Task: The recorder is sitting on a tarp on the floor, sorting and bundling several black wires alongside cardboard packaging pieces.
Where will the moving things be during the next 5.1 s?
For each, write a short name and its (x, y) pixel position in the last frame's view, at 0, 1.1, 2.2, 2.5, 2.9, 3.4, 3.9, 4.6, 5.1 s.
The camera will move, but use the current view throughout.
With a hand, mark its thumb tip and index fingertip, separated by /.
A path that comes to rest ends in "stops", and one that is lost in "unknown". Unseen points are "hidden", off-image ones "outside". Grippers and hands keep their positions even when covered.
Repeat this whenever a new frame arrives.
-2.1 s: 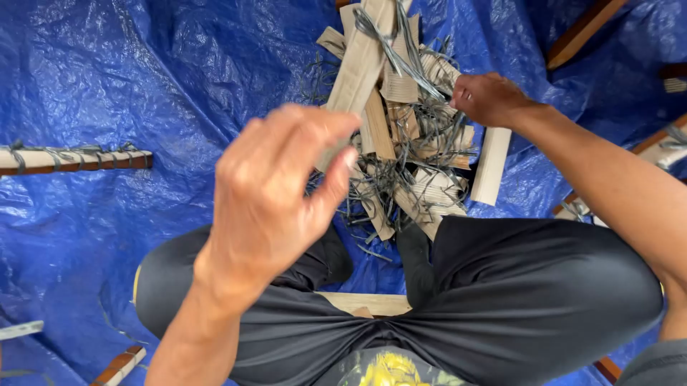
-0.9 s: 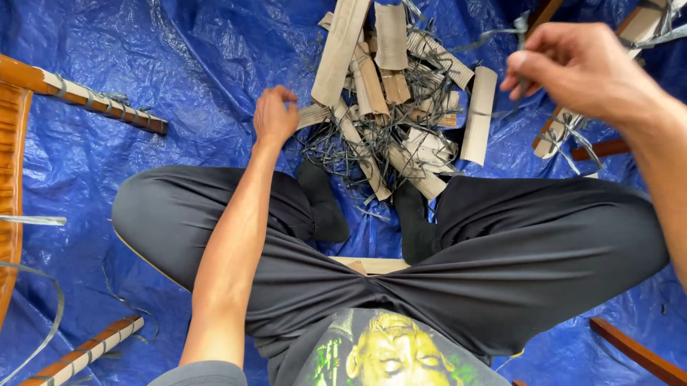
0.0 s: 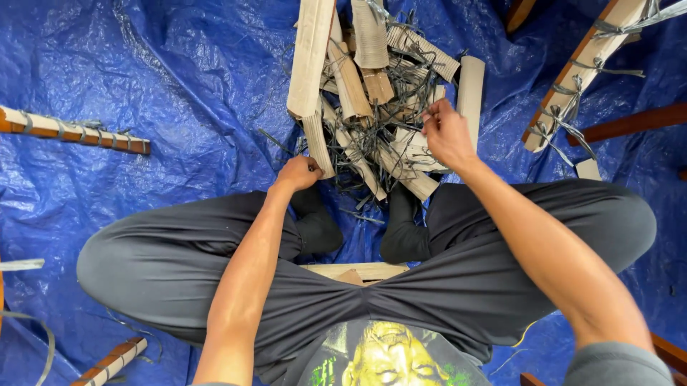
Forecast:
stack of corrugated cardboard strips: (470, 99) (484, 92) (418, 96) (434, 120) (444, 125) (464, 121) (432, 114) (403, 127) (406, 120)
curled brown cardboard strip: (349, 80) (352, 80) (414, 121) (404, 136) (415, 186) (407, 186) (368, 123) (406, 134) (413, 116)
left hand: (321, 176)/(320, 172) (365, 109)/(337, 97) (393, 166)/(389, 151) (390, 184)/(392, 169) (400, 194)/(397, 178) (369, 203)/(370, 190) (347, 166)/(341, 158) (382, 162)/(373, 165) (391, 153)/(383, 150)
right hand: (427, 115)/(427, 114) (461, 139)/(489, 125) (421, 139)/(421, 123) (447, 122)/(435, 122) (449, 127)/(442, 124) (469, 124)/(466, 123) (432, 128)/(435, 125) (412, 133)/(419, 149) (406, 133)/(413, 132)

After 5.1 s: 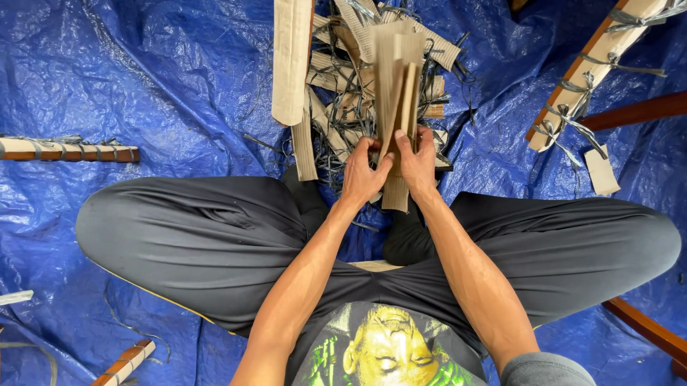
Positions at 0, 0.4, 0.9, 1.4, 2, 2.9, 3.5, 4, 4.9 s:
stack of corrugated cardboard strips: (398, 118) (400, 119) (390, 129) (369, 123) (351, 145) (343, 140) (344, 134) (344, 128) (365, 136)
short corrugated cardboard strip: (304, 145) (302, 132) (365, 139) (362, 133) (353, 158) (348, 153) hidden hidden hidden
wide folded cardboard piece: (423, 142) (423, 142) (423, 142) (423, 142) (423, 142) (416, 137) (431, 142) (423, 157) (602, 146)
left hand: (384, 153)/(377, 150) (304, 148)/(273, 131) (363, 157)/(363, 145) (370, 155)/(359, 150) (325, 119)/(328, 119) (344, 126)/(329, 123) (346, 126)/(330, 121) (345, 124)/(331, 121) (368, 130)/(356, 121)
right hand: (400, 131)/(408, 129) (404, 141)/(411, 131) (394, 150)/(406, 140) (374, 147)/(393, 134) (374, 153)/(376, 158) (392, 163)/(401, 146) (449, 128)/(457, 129) (459, 131)/(455, 132) (550, 213)/(582, 196)

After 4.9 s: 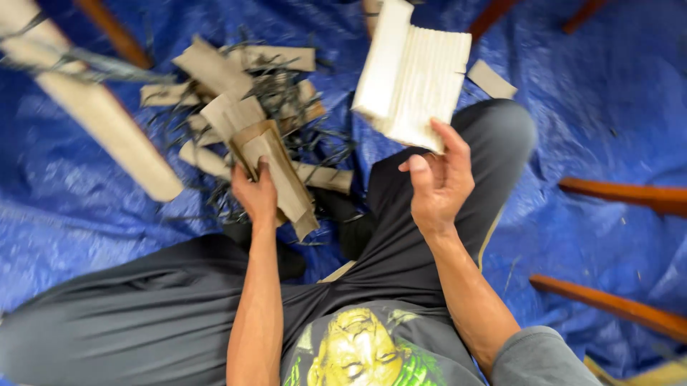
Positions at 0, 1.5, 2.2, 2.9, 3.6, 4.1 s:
stack of corrugated cardboard strips: (266, 163) (254, 179) (234, 189) (252, 193) (251, 202) (278, 183)
folded cardboard strip: (322, 177) (322, 177) (295, 153) (292, 158) (351, 142) (309, 190)
left hand: (265, 157)/(251, 155) (251, 171)/(240, 164) (224, 181)/(223, 178) (234, 178)/(235, 176) (222, 184)/(234, 183) (265, 163)/(282, 164)
right hand: (417, 154)/(435, 124) outside (323, 161)/(314, 142) (316, 166)/(326, 165) (394, 134)/(399, 123) (315, 199)/(309, 185)

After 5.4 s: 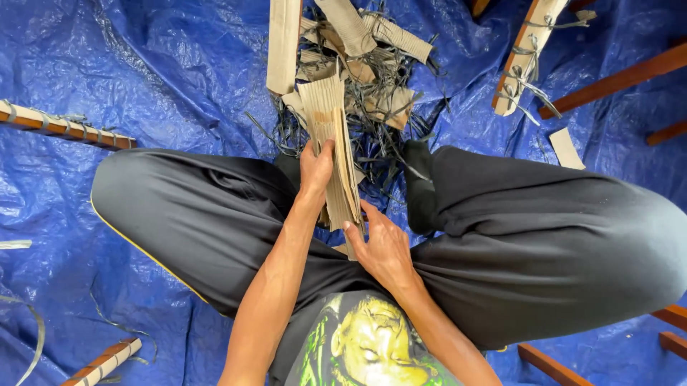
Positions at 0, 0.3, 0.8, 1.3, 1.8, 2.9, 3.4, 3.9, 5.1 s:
stack of corrugated cardboard strips: (334, 152) (332, 155) (322, 154) (324, 158) (339, 159) (396, 118) (375, 117) (383, 78) (363, 95)
long narrow cardboard strip: (310, 85) (310, 85) (310, 85) (310, 85) (310, 85) (310, 85) (311, 147) (318, 151) (313, 141)
left hand: (330, 138)/(330, 134) (331, 136)/(326, 133) (328, 138)/(321, 135) (326, 143)/(315, 142) (336, 140)/(322, 140) (322, 186)/(321, 187) (347, 177)/(338, 169) (331, 173)/(320, 162) (321, 172)/(309, 160)
right hand: (347, 223)/(359, 199) (375, 192)/(380, 174) (359, 147)/(368, 118) (347, 124)/(348, 131) (337, 138)/(342, 145) (395, 111)/(395, 100) (391, 132)/(388, 128) (392, 125)/(402, 110) (375, 133)/(384, 124)

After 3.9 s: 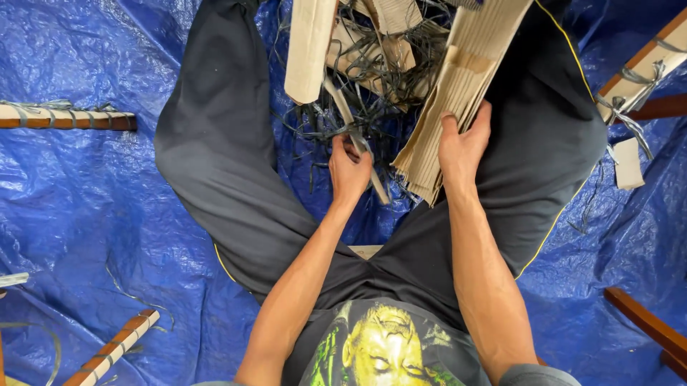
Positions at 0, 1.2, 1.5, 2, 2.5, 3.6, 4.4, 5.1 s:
stack of corrugated cardboard strips: (459, 96) (422, 95) (416, 99) (435, 66) (445, 85) stops
long narrow cardboard strip: (355, 139) (353, 143) (359, 126) (427, 109) (416, 107) (417, 108) (446, 82) (438, 81)
left hand: (365, 151)/(354, 136) (356, 155)/(343, 140) (364, 140)/(348, 118) (388, 105)/(386, 101) outside outside (357, 4)/outside outside
right hand: (447, 111)/(463, 93) (422, 107)/(433, 96) (417, 114)/(442, 99) (431, 96)/(426, 102) (413, 102)/(407, 103) (407, 105)/(400, 104) (443, 82)/(428, 85) (432, 89)/(422, 85)

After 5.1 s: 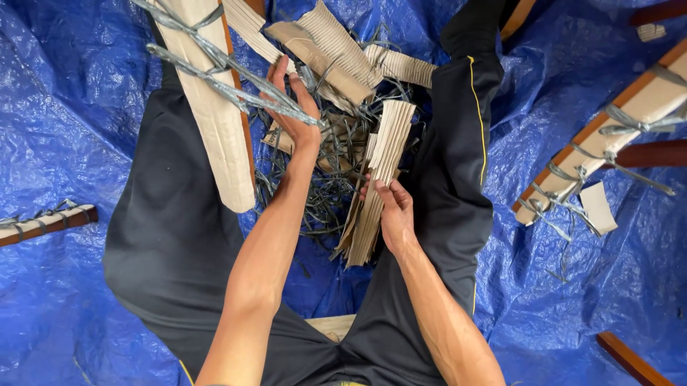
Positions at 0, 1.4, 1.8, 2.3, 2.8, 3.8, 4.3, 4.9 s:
stack of corrugated cardboard strips: (362, 188) (362, 188) (362, 188) (362, 188) (391, 207) (358, 242) (408, 216) (444, 201)
long narrow cardboard strip: (380, 182) (406, 186) (471, 218) (483, 287) (554, 329) (537, 284) stops
pale corrugated cardboard strip: (263, 43) (315, 106) (432, 269) (519, 285) (568, 335) (520, 300) stops
printed cardboard piece: (322, 142) (322, 142) (322, 142) (322, 142) (322, 142) (322, 142) (343, 149) (334, 192)
left hand: (293, 75)/(283, 57) (354, 146)/(352, 129) (390, 243)/(387, 243) (451, 309)/(445, 296) (380, 242)/(361, 224) (354, 279)/(351, 249) (321, 137)/(330, 128) (324, 242)/(333, 216)
right hand: (379, 182)/(370, 176) (399, 192)/(401, 189) (444, 232)/(451, 223) (461, 286)/(459, 273) (572, 315)/(570, 309) (365, 268)/(378, 242) (401, 235)/(400, 226) (406, 229)/(420, 216)

